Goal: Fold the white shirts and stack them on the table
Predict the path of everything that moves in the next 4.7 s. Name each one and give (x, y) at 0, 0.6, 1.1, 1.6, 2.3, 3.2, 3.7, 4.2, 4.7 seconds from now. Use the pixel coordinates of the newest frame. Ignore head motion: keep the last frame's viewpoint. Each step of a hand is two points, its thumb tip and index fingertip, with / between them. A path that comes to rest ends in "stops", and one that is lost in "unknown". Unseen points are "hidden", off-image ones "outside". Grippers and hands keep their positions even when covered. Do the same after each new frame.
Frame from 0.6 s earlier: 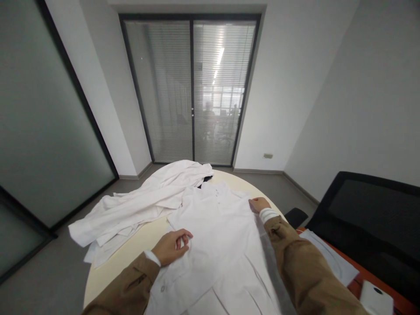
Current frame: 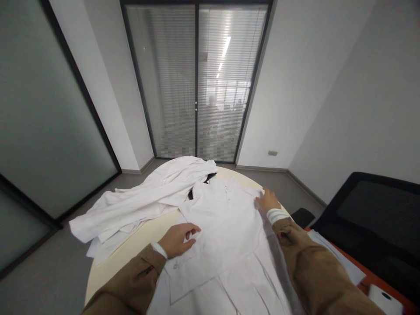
white button-up shirt: (222, 247) (215, 251) (210, 247) (204, 243) (211, 253) (213, 266) (222, 268) (227, 265) (231, 257)
left hand: (193, 241)/(199, 231) (181, 220)/(182, 207) (180, 221)/(185, 217) (180, 209)/(180, 210) (179, 213)/(183, 209) (181, 231)/(173, 219) (204, 232)/(197, 210) (224, 256)/(223, 229) (233, 299)/(239, 276)
right hand: (257, 197)/(263, 189) (225, 208)/(226, 205) (205, 195)/(207, 197) (195, 182)/(196, 183) (218, 212)/(221, 212) (208, 244)/(207, 220) (208, 242)/(204, 227) (215, 215)/(218, 209) (213, 218)/(219, 220)

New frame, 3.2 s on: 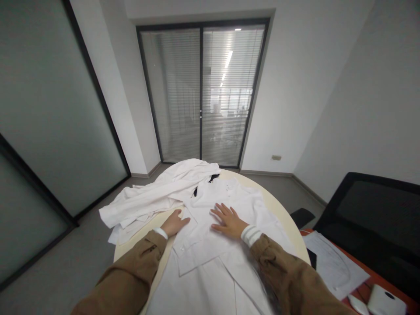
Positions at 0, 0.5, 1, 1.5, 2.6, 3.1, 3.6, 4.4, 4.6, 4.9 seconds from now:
white button-up shirt: (217, 248) (224, 247) (228, 247) (232, 239) (235, 242) (240, 242) (228, 231) (230, 224) (232, 228) (239, 237)
left hand: (189, 219)/(182, 211) (209, 218)/(203, 202) (225, 237)/(225, 218) (233, 267)/(237, 253) (247, 314)/(257, 296) (233, 266)/(237, 239) (221, 230)/(225, 218) (224, 238)/(228, 220) (224, 243)/(230, 226) (221, 246)/(228, 227)
right hand: (212, 227)/(211, 211) (212, 226)/(209, 217) (218, 206)/(220, 203) (216, 210)/(221, 212) (234, 209)/(231, 208) (232, 210)/(230, 207) (216, 186)/(217, 184) (220, 188)/(223, 185) (227, 190)/(228, 185) (257, 197)/(261, 199)

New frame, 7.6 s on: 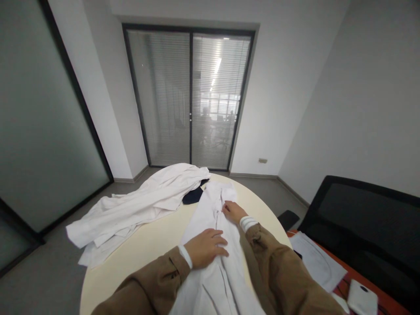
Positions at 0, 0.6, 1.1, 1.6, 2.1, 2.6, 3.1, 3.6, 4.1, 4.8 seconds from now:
white button-up shirt: (218, 254) (215, 242) (212, 248) (211, 249) (212, 245) (214, 241) (213, 232) (211, 228) (212, 229) (211, 237)
left hand: (216, 255)/(228, 258) (221, 296)/(228, 283) outside outside (214, 282)/(214, 274) (213, 273)/(221, 251) (210, 274)/(218, 257) (212, 259)/(213, 257) (209, 260)/(213, 249) (210, 273)/(208, 274)
right hand: (224, 209)/(223, 210) (228, 213)/(231, 202) (230, 215)/(229, 208) (231, 214)/(230, 208) (229, 216)/(224, 207) (221, 214)/(221, 211) (235, 195)/(235, 191) (236, 190)/(236, 191) (232, 193)/(228, 193) (222, 212)/(221, 211)

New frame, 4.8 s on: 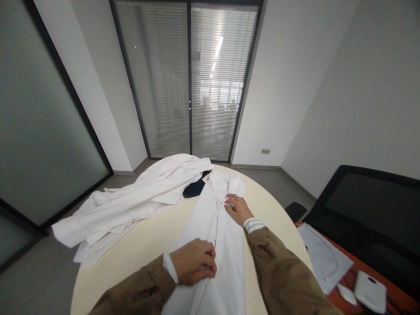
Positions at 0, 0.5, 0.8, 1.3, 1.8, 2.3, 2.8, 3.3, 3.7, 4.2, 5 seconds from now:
white button-up shirt: (215, 234) (216, 232) (215, 232) (216, 231) (220, 232) (217, 234) (217, 231) (217, 231) (218, 240) (217, 256) (227, 244)
left hand: (215, 277)/(213, 277) (210, 300)/(211, 285) (211, 294)/(214, 278) (216, 314)/(229, 258) (221, 292)/(232, 263) (202, 197)/(204, 193) (207, 192)/(207, 192) (207, 183)/(210, 182) (204, 189)/(205, 186) (206, 214)/(205, 210) (210, 218)/(210, 217)
right hand: (227, 206)/(225, 205) (221, 210)/(223, 201) (217, 202)/(218, 199) (223, 201)/(218, 201) (216, 214)/(212, 203) (241, 193)/(243, 192) (236, 192)/(237, 192) unknown

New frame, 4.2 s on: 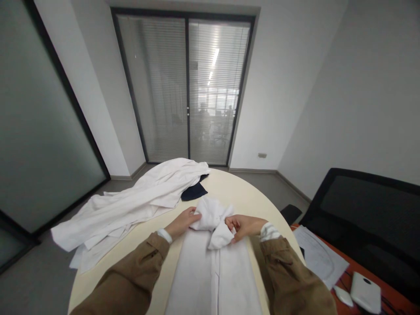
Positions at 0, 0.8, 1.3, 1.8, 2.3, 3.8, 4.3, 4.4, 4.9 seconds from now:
white button-up shirt: (214, 255) (224, 244) (226, 249) (226, 249) (224, 248) (215, 232) stops
left hand: (203, 215)/(202, 212) (206, 219)/(207, 218) (197, 233)/(198, 236) (208, 230)/(208, 217) (199, 223)/(196, 213) (197, 211)/(203, 206) (197, 223)/(194, 209) (198, 228)/(197, 214) (198, 233)/(197, 221)
right hand: (234, 246)/(232, 230) (232, 224)/(227, 216) (239, 218)/(239, 219) (235, 219)/(231, 209) (235, 212)/(238, 203) (229, 214)/(226, 209) (230, 215)/(228, 209) (232, 217)/(230, 211) (231, 223)/(225, 213)

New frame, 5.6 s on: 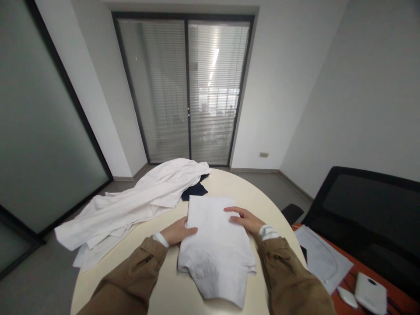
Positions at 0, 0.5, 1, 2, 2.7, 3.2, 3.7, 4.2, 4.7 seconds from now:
white button-up shirt: (215, 245) (216, 248) (215, 238) (210, 227) (212, 221) (211, 223) (213, 224) (213, 217) (213, 217)
left hand: (198, 232)/(197, 223) (194, 214)/(190, 206) (193, 208)/(191, 195) (190, 208)/(190, 195) (190, 225)/(189, 211) (194, 235)/(197, 224) (197, 240)/(199, 222) (193, 218)/(193, 217) (194, 223)/(194, 224)
right hand: (231, 218)/(225, 211) (231, 208)/(229, 201) unknown

